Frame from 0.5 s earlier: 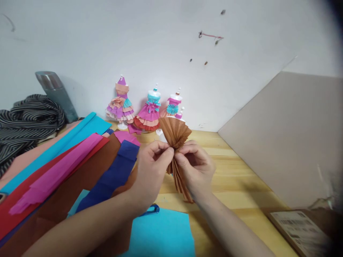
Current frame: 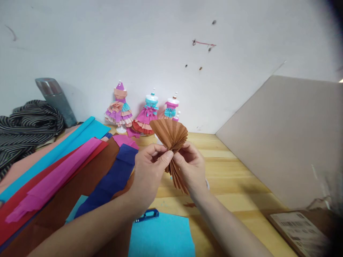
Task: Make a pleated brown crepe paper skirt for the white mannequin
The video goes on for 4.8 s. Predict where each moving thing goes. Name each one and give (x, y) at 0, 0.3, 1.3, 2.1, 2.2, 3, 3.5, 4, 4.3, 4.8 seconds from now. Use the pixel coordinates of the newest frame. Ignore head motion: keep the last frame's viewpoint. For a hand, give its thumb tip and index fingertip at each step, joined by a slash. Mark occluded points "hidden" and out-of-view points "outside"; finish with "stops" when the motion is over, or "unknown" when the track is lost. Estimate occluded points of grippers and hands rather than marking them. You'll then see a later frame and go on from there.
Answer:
pleated brown crepe paper: (173, 150) (173, 150) (183, 153) (181, 151) (180, 151) (176, 146) (177, 151) (176, 152) stops
left hand: (173, 152)/(169, 154) (172, 153)/(170, 154) (172, 160)/(180, 162) (169, 157)/(177, 143) (169, 156)/(178, 146) (173, 155)/(173, 156) (175, 158)/(173, 161) (177, 157)/(175, 160) (176, 158)/(174, 163) (177, 159)/(175, 164)
right hand: (173, 151)/(175, 149) (171, 152)/(174, 151) (191, 143)/(197, 145) (198, 144)/(198, 146) (212, 144)/(200, 144) (192, 144)/(192, 150) (186, 150)/(183, 150) (181, 153)/(179, 151) (180, 157)/(179, 156) (177, 155)/(178, 157)

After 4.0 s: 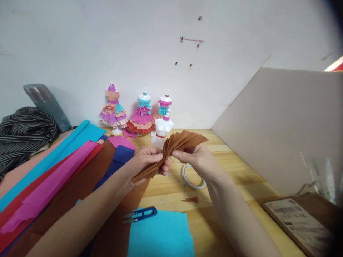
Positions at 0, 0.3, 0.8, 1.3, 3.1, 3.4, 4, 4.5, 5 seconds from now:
pleated brown crepe paper: (168, 150) (169, 151) (169, 152) (167, 152) (149, 183) (157, 234) (160, 233) (159, 229) (153, 225)
blue thread snips: (140, 214) (140, 214) (140, 214) (140, 214) (140, 214) (140, 214) (140, 214) (151, 195) (154, 192)
left hand: (168, 155)/(168, 158) (168, 156)/(167, 161) (169, 157)/(168, 162) (166, 155)/(165, 161) (133, 190)/(144, 184) (141, 250)/(149, 237) outside/(152, 238) (142, 246)/(153, 229) (139, 235)/(148, 225)

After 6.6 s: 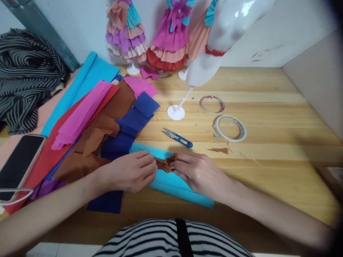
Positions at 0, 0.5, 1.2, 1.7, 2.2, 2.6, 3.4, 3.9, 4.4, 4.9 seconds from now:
pleated brown crepe paper: (162, 164) (166, 164) (169, 165) (170, 166) (167, 165) (165, 164) (172, 139) (188, 0) (196, 39) (204, 39)
bare white mannequin with red waistband: (215, 51) (215, 51) (215, 51) (215, 51) (215, 51) (215, 51) (215, 51) (208, 50) (219, 41) (223, 38)
left hand: (155, 174)/(154, 172) (159, 167)/(160, 163) (161, 168)/(158, 168) (162, 164)/(163, 163) (159, 163)/(160, 165) (162, 161)/(159, 165) (161, 136)/(160, 143) (186, 25)/(184, 34) (195, 55)/(196, 52) (202, 56)/(204, 47)
right hand: (174, 168)/(171, 171) (179, 162)/(174, 163) (182, 155)/(178, 157) (175, 163)/(174, 162) (166, 168)/(170, 167) (165, 164)/(169, 168) (223, 151)/(212, 141) (228, 47)/(222, 40) (208, 61)/(204, 50) (210, 60)/(202, 50)

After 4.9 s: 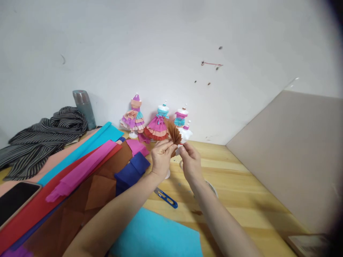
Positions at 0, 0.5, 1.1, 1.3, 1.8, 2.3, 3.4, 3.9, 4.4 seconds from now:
pleated brown crepe paper: (175, 138) (174, 139) (169, 140) (167, 139) (174, 138) (175, 139) (177, 142) (177, 142) (180, 143)
bare white mannequin with red waistband: (183, 140) (182, 141) (178, 142) (176, 144) (182, 142) (184, 140) (186, 140) stops
left hand: (175, 145)/(176, 141) (175, 144)/(177, 140) (174, 143)/(171, 145) (172, 143)/(167, 145) (177, 143)/(175, 145) (177, 144)/(179, 149) (178, 144)/(179, 148) (175, 143)/(178, 147) (177, 144)/(180, 150)

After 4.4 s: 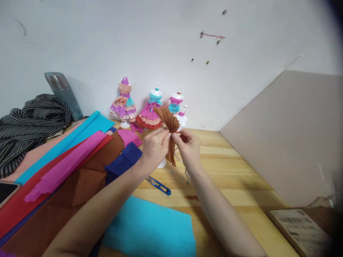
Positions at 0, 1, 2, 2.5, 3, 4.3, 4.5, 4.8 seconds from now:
bare white mannequin with red waistband: (181, 126) (181, 124) (182, 123) (182, 122) (182, 122) (176, 131) (177, 130) (178, 129)
left hand: (169, 133)/(172, 138) (168, 129)/(170, 132) (162, 130)/(163, 137) (165, 126)/(169, 125) (170, 130)/(171, 134) (166, 128)/(167, 134) (167, 127)/(168, 134) (172, 133)/(173, 134)

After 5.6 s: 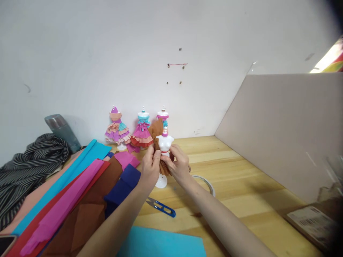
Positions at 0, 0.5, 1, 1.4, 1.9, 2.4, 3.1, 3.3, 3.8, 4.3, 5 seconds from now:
pleated brown crepe paper: (158, 147) (160, 155) (159, 157) (161, 159) (160, 157) (160, 156) (159, 156) (159, 155) (161, 157) (164, 153) (163, 154)
bare white mannequin with red waistband: (165, 148) (163, 148) (163, 148) (163, 148) (163, 148) (163, 147) (163, 148) (162, 148) (165, 147) (171, 145) (168, 146)
right hand: (161, 154)/(163, 154) (162, 152)/(166, 141) (160, 154)/(158, 147) (159, 154)/(160, 149) (161, 154)/(160, 147) (162, 152)/(161, 141) (161, 153)/(158, 149) (160, 154)/(158, 149) (159, 155)/(159, 150) (165, 151)/(163, 147) (164, 155)/(161, 147)

